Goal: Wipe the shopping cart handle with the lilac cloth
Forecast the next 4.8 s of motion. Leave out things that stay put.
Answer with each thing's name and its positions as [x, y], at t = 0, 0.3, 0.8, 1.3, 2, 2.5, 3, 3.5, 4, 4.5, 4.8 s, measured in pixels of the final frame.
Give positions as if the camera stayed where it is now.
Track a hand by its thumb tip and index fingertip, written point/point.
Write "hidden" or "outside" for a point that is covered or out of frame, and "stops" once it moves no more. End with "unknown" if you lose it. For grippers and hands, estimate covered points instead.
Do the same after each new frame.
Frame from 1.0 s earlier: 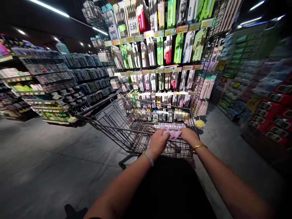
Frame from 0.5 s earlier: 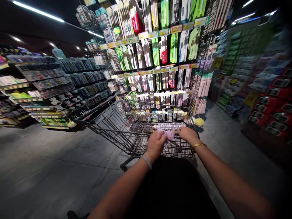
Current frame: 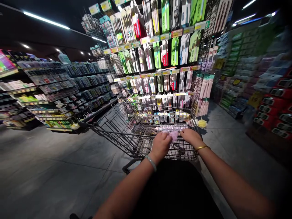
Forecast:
lilac cloth: [172, 136] [160, 131] [167, 131] [167, 139] [171, 135] [155, 133] [159, 129] [159, 128] [158, 129] [160, 131] [144, 133]
black wire shopping cart: [146, 133] [146, 133] [149, 131] [151, 128] [158, 128] [152, 136] [145, 134] [140, 133] [140, 131] [142, 129] [144, 127]
left hand: [168, 139]/[170, 138] [159, 134]/[160, 132] [164, 127]/[162, 123] [159, 132]/[158, 126] [142, 133]/[140, 134] [136, 138]/[136, 129] [125, 138]/[128, 129] [124, 141]/[128, 131] [126, 134]/[127, 135] [127, 134]/[126, 136] [135, 131]/[135, 132]
right hand: [182, 132]/[182, 135] [182, 132]/[183, 136] [166, 134]/[165, 126] [174, 144]/[165, 137] [179, 140]/[170, 132] [156, 137]/[152, 130] [158, 135]/[158, 129] [157, 135]/[157, 127] [155, 133]/[155, 127] [159, 132]/[157, 127] [150, 134]/[146, 129]

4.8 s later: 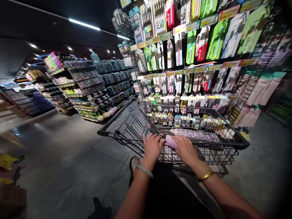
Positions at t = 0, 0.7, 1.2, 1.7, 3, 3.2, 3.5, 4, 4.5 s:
lilac cloth: [172, 142] [208, 145] [196, 141] [185, 142] [195, 151] [197, 153] [197, 157] [211, 160] [210, 162]
black wire shopping cart: [171, 135] [170, 138] [162, 133] [159, 131] [164, 141] [164, 143] [167, 142] [164, 139] [163, 136]
left hand: [161, 139]/[160, 139] [158, 140]/[155, 143] [175, 143]/[171, 132] [173, 149]/[168, 140] [176, 152]/[175, 146] [181, 157]/[175, 146] [177, 153]/[177, 147] [177, 151]/[174, 155] [178, 150]/[176, 153]
right hand: [178, 146]/[173, 138] [215, 153]/[206, 141] [205, 148]/[198, 138] [192, 147]/[186, 139] unknown

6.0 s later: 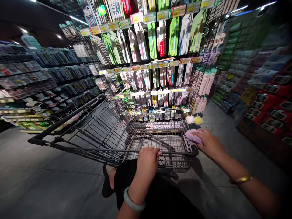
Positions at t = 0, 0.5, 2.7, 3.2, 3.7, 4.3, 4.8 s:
lilac cloth: [193, 136] [184, 141] [173, 152] [172, 158] [172, 154] [173, 132] [174, 126]
black wire shopping cart: [130, 137] [135, 138] [124, 132] stops
left hand: [160, 152]/[161, 151] [159, 153]/[158, 157] [167, 167]/[158, 164] [168, 166]/[161, 165] [166, 164]/[161, 163] stops
right hand: [198, 144]/[191, 138] [190, 144]/[184, 141] [171, 151]/[171, 145] [171, 156]/[170, 150] [171, 153]/[171, 147] [172, 139]/[173, 132] [172, 131]/[173, 126]

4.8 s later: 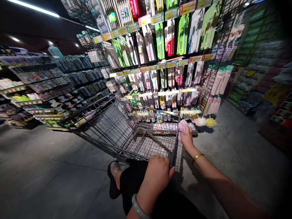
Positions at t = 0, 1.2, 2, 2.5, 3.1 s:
lilac cloth: [182, 128] [180, 149] [181, 155] [180, 155] [180, 143]
left hand: [174, 168]/[168, 166] [175, 161]/[172, 144] [175, 161]/[172, 144] [174, 161]/[172, 144] [175, 160]/[173, 142]
right hand: [181, 134]/[182, 128] [180, 153]/[180, 145] [180, 156]/[180, 150] [178, 154]/[180, 149] [180, 148]/[180, 141]

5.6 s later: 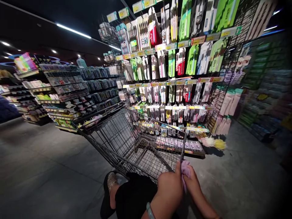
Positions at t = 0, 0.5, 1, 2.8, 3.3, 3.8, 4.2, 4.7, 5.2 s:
lilac cloth: [185, 172] [186, 171] hidden hidden [187, 179] [190, 184] [181, 178] [168, 174] [177, 166]
black wire shopping cart: [135, 145] [136, 146] [136, 145] [139, 144] [138, 147] [135, 152] [131, 150] [131, 151] [135, 152]
left hand: [179, 181]/[178, 162] [179, 181]/[178, 162] [179, 180]/[177, 162] [184, 176]/[180, 156] [178, 179]/[174, 180] [180, 186]/[172, 186] [172, 177]/[172, 172] [156, 169]/[153, 164] [148, 162]/[149, 163]
right hand: [185, 173]/[186, 166] [185, 166]/[187, 161] unknown

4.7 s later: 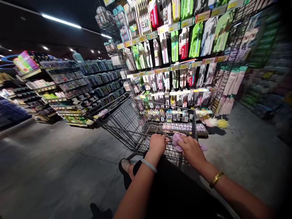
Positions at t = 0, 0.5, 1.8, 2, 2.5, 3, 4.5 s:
lilac cloth: [179, 142] [186, 136] [193, 132] [205, 131] [200, 130] [183, 133] [172, 153]
black wire shopping cart: [146, 129] [149, 130] [160, 130] [168, 130] [173, 130] [178, 129] [179, 131]
left hand: [169, 140]/[166, 137] [161, 136]/[162, 137] [173, 136]/[171, 138] [174, 139]/[179, 133] [165, 136]/[164, 138] [154, 137]/[155, 135] [168, 139]/[164, 136]
right hand: [184, 147]/[176, 143] [189, 140]/[183, 139] [196, 136]/[192, 134] [207, 134]/[205, 132] [199, 136]/[196, 132] [188, 141]/[182, 135] [173, 159]/[173, 158]

